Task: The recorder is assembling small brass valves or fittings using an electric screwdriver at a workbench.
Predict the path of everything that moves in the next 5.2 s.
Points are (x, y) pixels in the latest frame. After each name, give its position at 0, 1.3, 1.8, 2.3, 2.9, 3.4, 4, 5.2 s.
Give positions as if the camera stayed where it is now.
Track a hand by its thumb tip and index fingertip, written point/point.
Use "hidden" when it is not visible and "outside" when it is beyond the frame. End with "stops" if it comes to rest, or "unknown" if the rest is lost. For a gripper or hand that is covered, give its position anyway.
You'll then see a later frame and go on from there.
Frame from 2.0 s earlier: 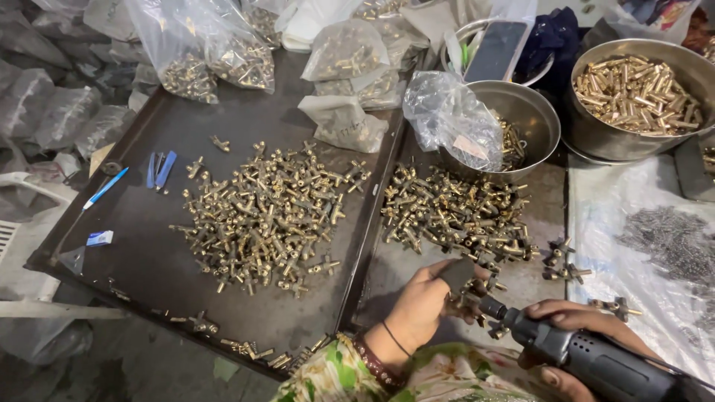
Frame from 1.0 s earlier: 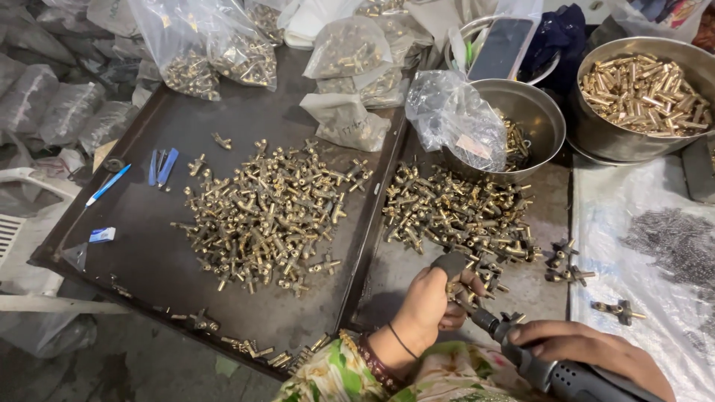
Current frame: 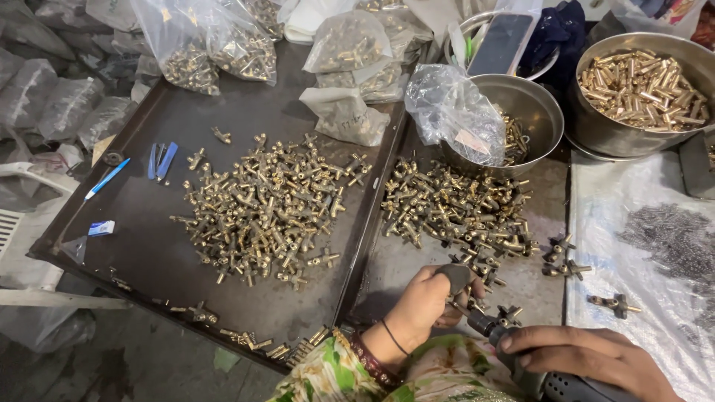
black electric screwdriver: (553, 382) (596, 354) (597, 349) (607, 348) (604, 339) (582, 345) (590, 348) (608, 344)
small brass valve: hidden hidden hidden hidden hidden (415, 239) (455, 288) (461, 290)
left hand: (463, 275)/(476, 294) (460, 291)/(473, 279) (466, 266)/(479, 293) (462, 265)/(482, 279) (344, 207)/(339, 175) (416, 250)/(419, 247) (456, 259)/(473, 288) (460, 256)/(476, 278)
right hand: (565, 390)/(533, 368) (555, 357)/(564, 316) (557, 362)/(565, 315) (571, 362)/(574, 312) (565, 351)/(576, 311) (540, 350)/(549, 314) (549, 358)/(557, 316) (576, 359)/(581, 311)

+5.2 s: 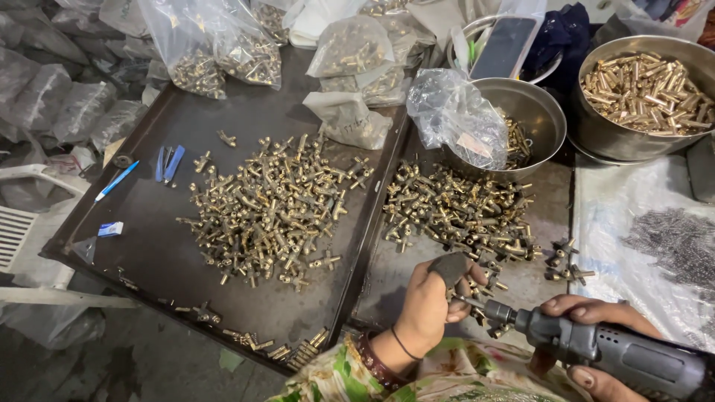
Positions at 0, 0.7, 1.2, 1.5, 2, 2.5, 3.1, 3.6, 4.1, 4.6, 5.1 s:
black electric screwdriver: (603, 347) (557, 376) (548, 377) (546, 376) (542, 367) (620, 351) (633, 355) (602, 362) (596, 352) (676, 346) (674, 356)
small brass valve: hidden hidden hidden hidden hidden hidden hidden (469, 266) (489, 262) (507, 273) (506, 284)
left hand: (455, 259)/(471, 281) (464, 261)/(482, 288) (466, 266)/(482, 288) (469, 263)/(485, 292) (470, 269)/(483, 290) (321, 220)/(316, 204) (448, 282)/(448, 267) (461, 271)/(468, 260) (491, 237)/(500, 245) (506, 239)/(532, 270) (511, 247)/(535, 284)
right hand: (571, 362)/(577, 314) (576, 388)/(551, 370) (568, 401)/(536, 378) outside/(533, 381) outside/(530, 382) (583, 364)/(601, 323) (575, 352)/(586, 326) (554, 355)/(566, 324) (552, 347)/(560, 311) (639, 362)/(670, 309) (652, 373)/(655, 327)

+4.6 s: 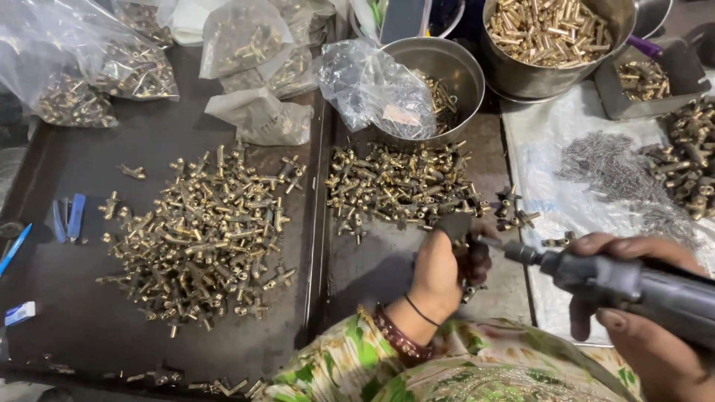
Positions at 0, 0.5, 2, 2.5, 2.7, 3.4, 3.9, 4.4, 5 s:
black electric screwdriver: (631, 287) (630, 293) (629, 287) (626, 289) (635, 287) (613, 290) (603, 317) (601, 325) (598, 312)
small brass valve: (466, 248) (467, 261) (475, 295) (447, 273) hidden hidden hidden hidden hidden
small brass valve: hidden hidden hidden hidden hidden hidden (437, 276) (444, 282) (449, 297)
left hand: (458, 214)/(488, 239) (464, 222)/(494, 253) (475, 289)/(511, 264) (451, 256)/(470, 246) (302, 221)/(294, 200) (405, 258)/(403, 236) (438, 244)/(445, 261) (437, 249)/(465, 280) (439, 278)/(464, 264)
right hand: (602, 311)/(619, 251) (615, 314)/(608, 267) (633, 281)/(588, 259) (628, 291)/(591, 258) (635, 287)/(624, 265) (595, 295)/(593, 263) (562, 332)/(563, 288) (570, 351)/(563, 296) (578, 332)/(561, 280)

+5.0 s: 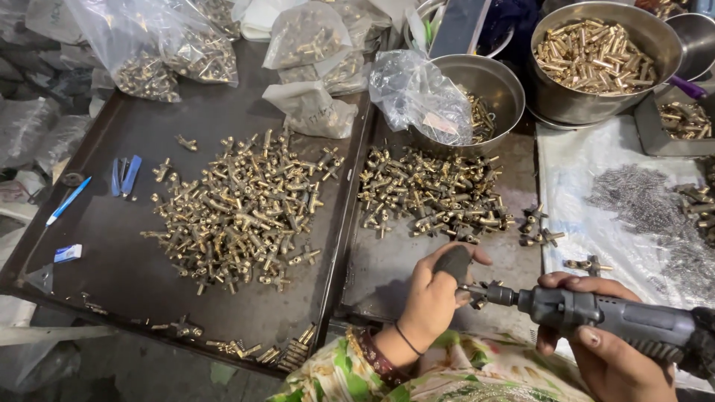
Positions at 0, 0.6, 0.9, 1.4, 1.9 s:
small brass valve: (463, 289) (425, 257) (413, 248) (452, 277) (450, 275)
left hand: (455, 270)/(481, 259) (434, 304)/(442, 263) (404, 276)/(403, 257) (453, 247)/(470, 274) (449, 241)/(476, 269)
right hand: (587, 335)/(576, 285) (569, 331)/(574, 291) (573, 326)/(578, 284) (551, 337)/(555, 295) (572, 344)/(572, 295)

